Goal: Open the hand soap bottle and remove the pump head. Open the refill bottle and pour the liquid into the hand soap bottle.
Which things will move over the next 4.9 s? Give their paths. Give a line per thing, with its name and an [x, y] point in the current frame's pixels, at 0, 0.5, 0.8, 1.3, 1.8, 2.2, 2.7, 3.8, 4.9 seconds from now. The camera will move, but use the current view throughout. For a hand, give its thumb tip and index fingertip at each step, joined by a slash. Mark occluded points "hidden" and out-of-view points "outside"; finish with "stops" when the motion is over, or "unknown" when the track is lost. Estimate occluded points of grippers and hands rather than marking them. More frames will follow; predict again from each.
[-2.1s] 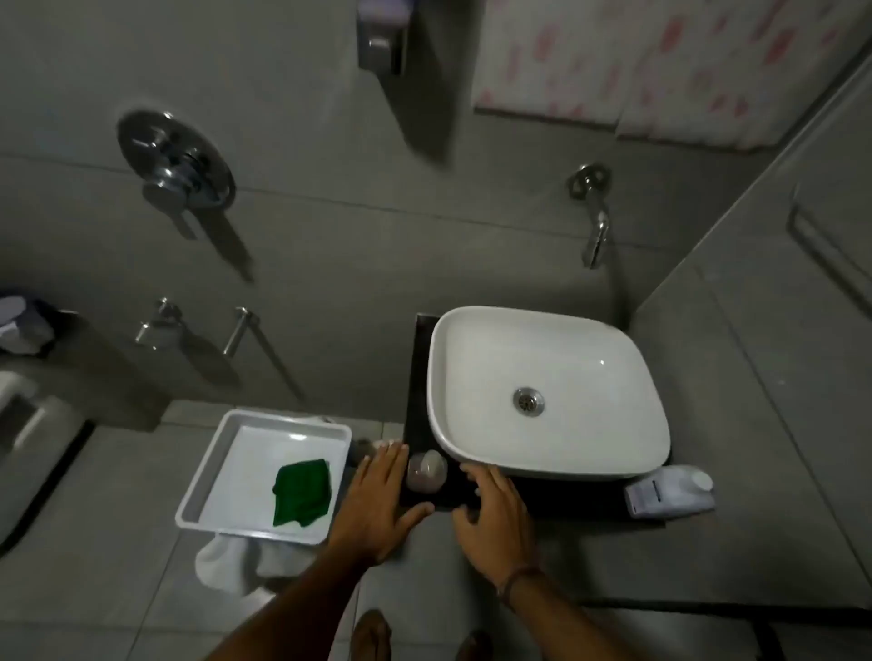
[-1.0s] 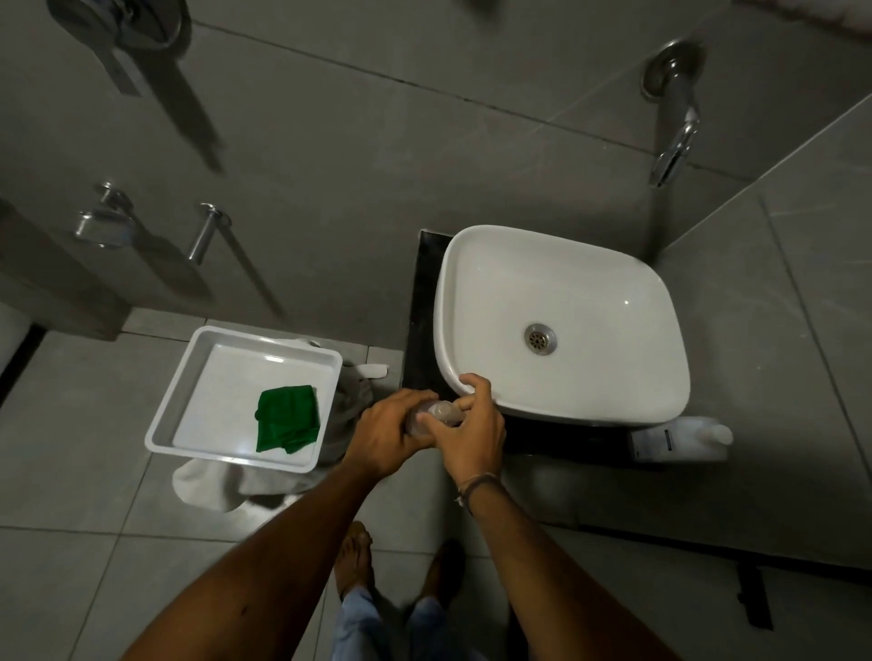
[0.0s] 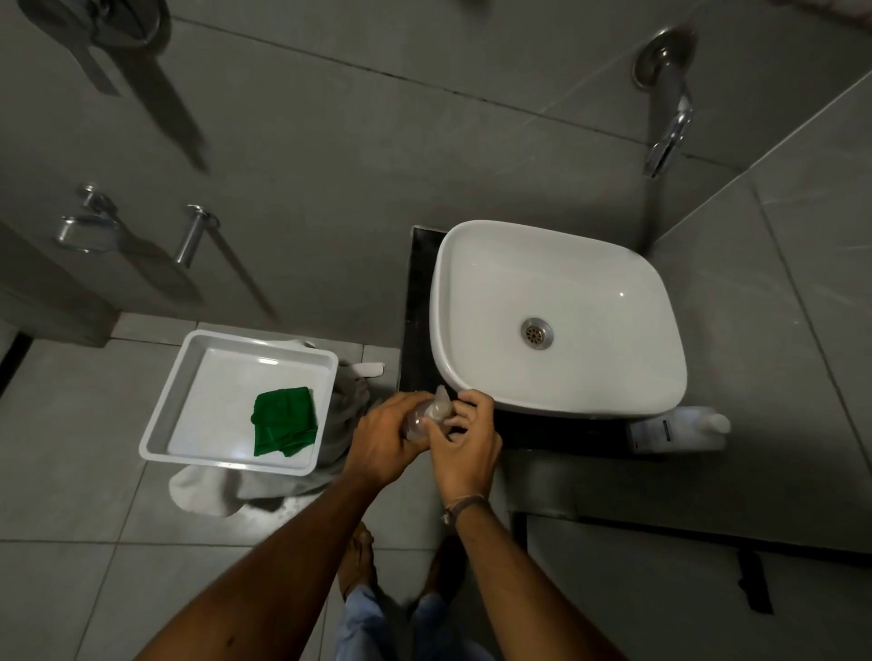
translucent pump head with tube: [439, 406] [443, 411] [441, 407] [440, 408] [439, 412] [526, 399] [516, 432] [512, 419] [512, 419]
white refill bottle: [676, 431] [676, 431] [676, 431] [676, 431] [676, 431] [676, 431] [676, 431] [676, 431] [684, 447]
left hand: [442, 428]/[430, 395] [444, 433]/[429, 396] [441, 431]/[429, 395] [440, 429]/[430, 396] [436, 429]/[430, 394] [444, 439]/[429, 393] [436, 437]/[428, 385] [649, 495]/[637, 444] [732, 477]/[698, 418]
right hand: [429, 422]/[458, 395] [428, 432]/[460, 382] [428, 430]/[467, 384] [426, 418]/[473, 385] [421, 424]/[473, 384] [519, 405]/[551, 384] [516, 428]/[513, 426] [695, 461]/[708, 457] [704, 437]/[723, 441]

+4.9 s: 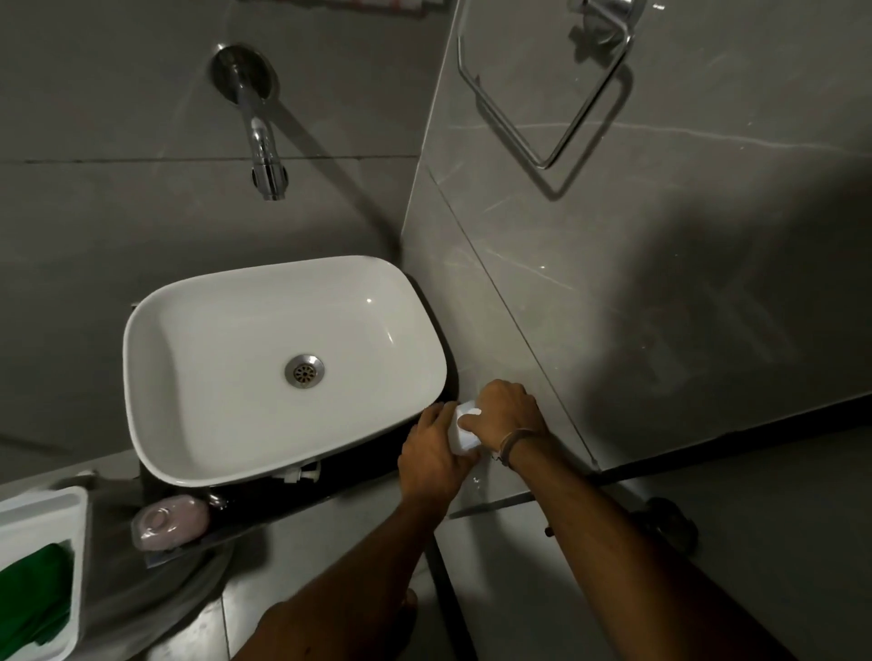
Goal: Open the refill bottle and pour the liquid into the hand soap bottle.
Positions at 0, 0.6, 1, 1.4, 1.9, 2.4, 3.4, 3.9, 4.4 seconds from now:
white refill bottle: [463, 428] [455, 428] [454, 429] [453, 427] [461, 429] [461, 422] [469, 407] [470, 402] [443, 411]
small white bottle cap: hidden [467, 419] [466, 417] hidden hidden hidden [504, 453] [466, 491] [425, 480]
left hand: [489, 447]/[452, 401] [481, 441]/[455, 409] [476, 442]/[452, 408] [472, 440]/[452, 411] [471, 439]/[453, 406] [473, 441]/[446, 411] [482, 428]/[455, 387] [482, 423]/[448, 384] [412, 470]/[399, 452]
right hand: [460, 417]/[481, 412] [454, 454]/[467, 400] [447, 422]/[461, 406] [450, 423]/[454, 410] [463, 420]/[465, 418] [454, 418]/[471, 404] [488, 459]/[496, 437] [451, 501]/[463, 486] [374, 474]/[373, 468]

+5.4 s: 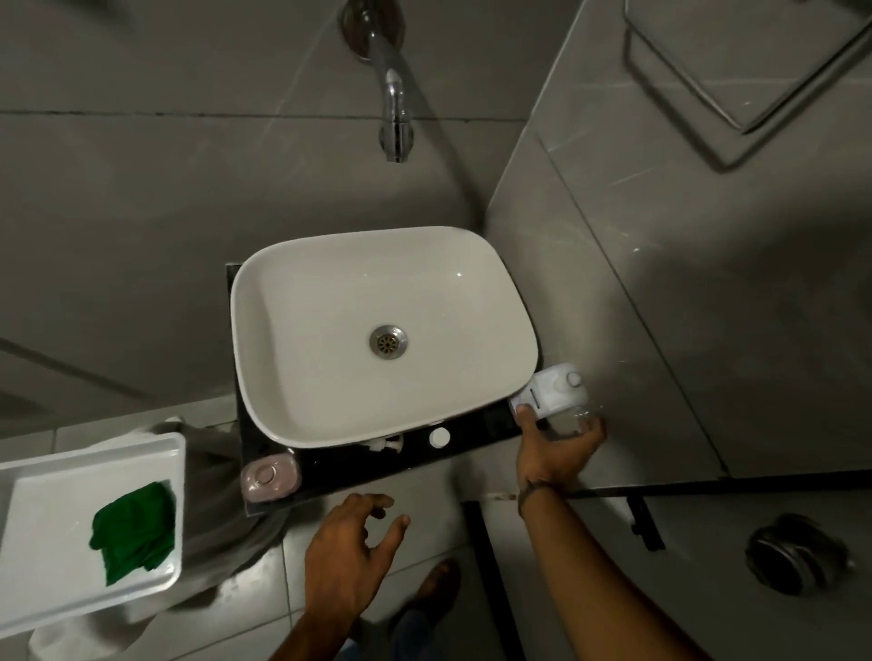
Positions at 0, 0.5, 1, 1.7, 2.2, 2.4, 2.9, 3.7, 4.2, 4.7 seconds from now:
clear pink hand soap bottle: [271, 477] [271, 477] [272, 478] [272, 476] [272, 477] [273, 478] [272, 480] [100, 394] outside outside
white refill bottle: [549, 393] [543, 391] [547, 387] [555, 387] [543, 391] [543, 393] [541, 411] hidden hidden hidden
left hand: [406, 518]/[394, 506] [289, 529]/[223, 517] [285, 513]/[254, 457] [292, 505]/[265, 451] [289, 509]/[267, 456] [289, 514]/[269, 458] [294, 510]/[271, 458] [183, 447]/[73, 333] unknown
right hand: [518, 407]/[582, 413] [523, 385]/[567, 398] [522, 379]/[566, 395] [511, 387]/[563, 395] [589, 408]/[575, 368] [574, 372]/[567, 361] [553, 446]/[569, 407] [267, 279]/[321, 91] unknown

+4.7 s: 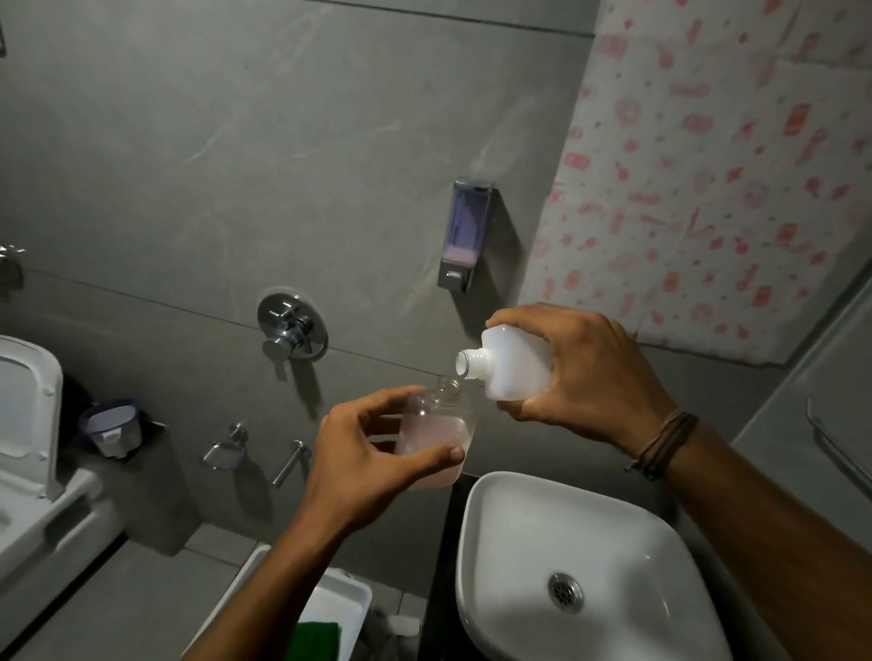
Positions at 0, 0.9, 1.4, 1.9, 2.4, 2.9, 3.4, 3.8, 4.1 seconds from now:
white refill bottle: [520, 363] [506, 358] [514, 350] [523, 348] [525, 348] [524, 343] stops
right hand: [500, 405]/[490, 326] [494, 401]/[480, 323] [498, 392]/[485, 314] [504, 390]/[491, 309] [507, 387]/[491, 310] [512, 384]/[494, 311] stops

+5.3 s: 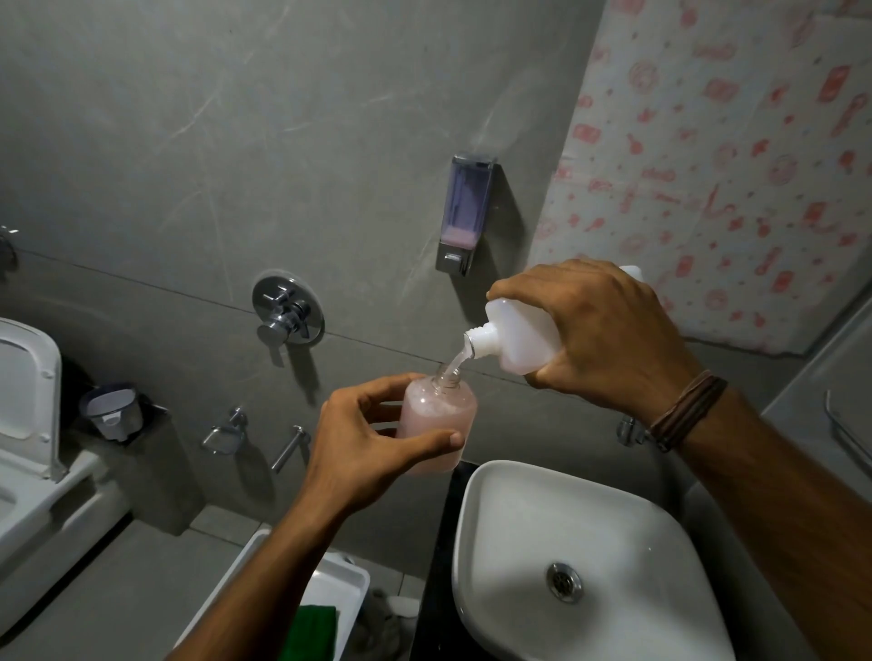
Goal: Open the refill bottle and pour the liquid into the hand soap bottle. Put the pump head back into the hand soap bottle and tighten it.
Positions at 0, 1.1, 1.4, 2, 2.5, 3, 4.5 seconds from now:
clear pink hand soap bottle: [436, 424] [373, 545] [368, 545] [388, 554] [432, 570] [486, 587] [496, 617]
translucent pump head with tube: hidden outside outside outside outside outside [709, 601]
white refill bottle: [533, 333] [426, 646] [426, 639] [432, 635] [443, 660] stops
left hand: [458, 442]/[434, 380] [390, 576]/[367, 500] [383, 582]/[366, 505] [401, 596]/[389, 516] [444, 618]/[431, 532] [503, 632]/[488, 550] [512, 652]/[492, 569]
right hand: [511, 371]/[495, 293] outside/[443, 627] outside/[450, 619] outside/[453, 621] outside outside [700, 638]/[704, 595]

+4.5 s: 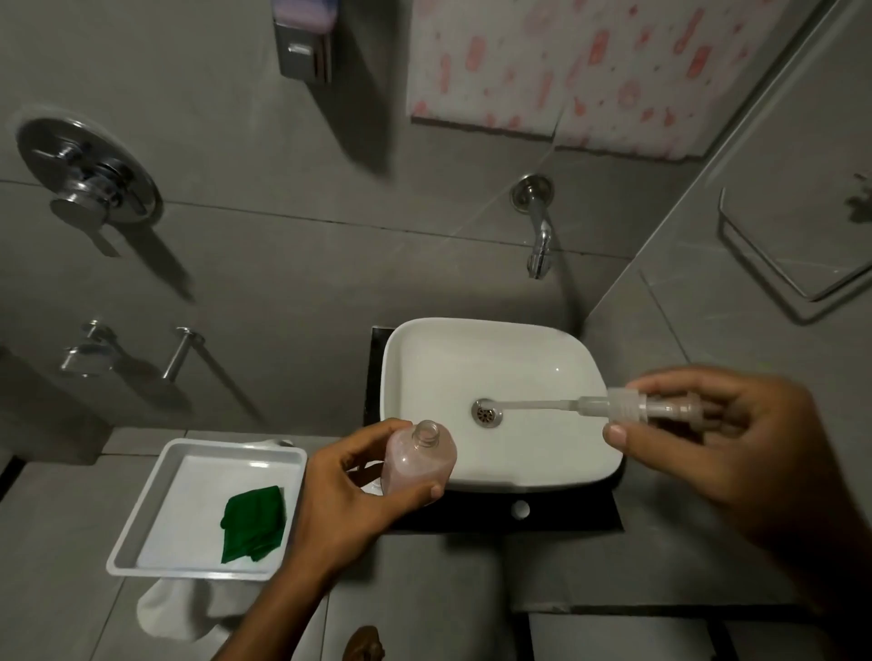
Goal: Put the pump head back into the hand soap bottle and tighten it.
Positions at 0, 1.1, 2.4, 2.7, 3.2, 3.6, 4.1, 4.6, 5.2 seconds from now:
clear pink hand soap bottle: [418, 463] [407, 478] [403, 481] [408, 468] [401, 475] [402, 474] [407, 476] [416, 484] [431, 469]
translucent pump head with tube: [624, 405] [435, 429] [434, 428] [415, 415] [417, 418] [423, 415] [434, 420] [444, 433] [453, 424]
left hand: [437, 489]/[410, 422] [432, 503]/[404, 432] [429, 498]/[403, 429] [427, 490]/[397, 423] [424, 497]/[397, 428] [426, 495]/[397, 426] [425, 496]/[407, 421] [436, 508]/[418, 429] [455, 498]/[428, 428]
right hand: [616, 442]/[620, 400] [418, 473]/[421, 429] [401, 461]/[416, 394] [409, 475]/[464, 386] [405, 453]/[417, 374] [401, 450]/[419, 383] [411, 451]/[418, 367] [419, 455]/[427, 389] [417, 455]/[456, 412]

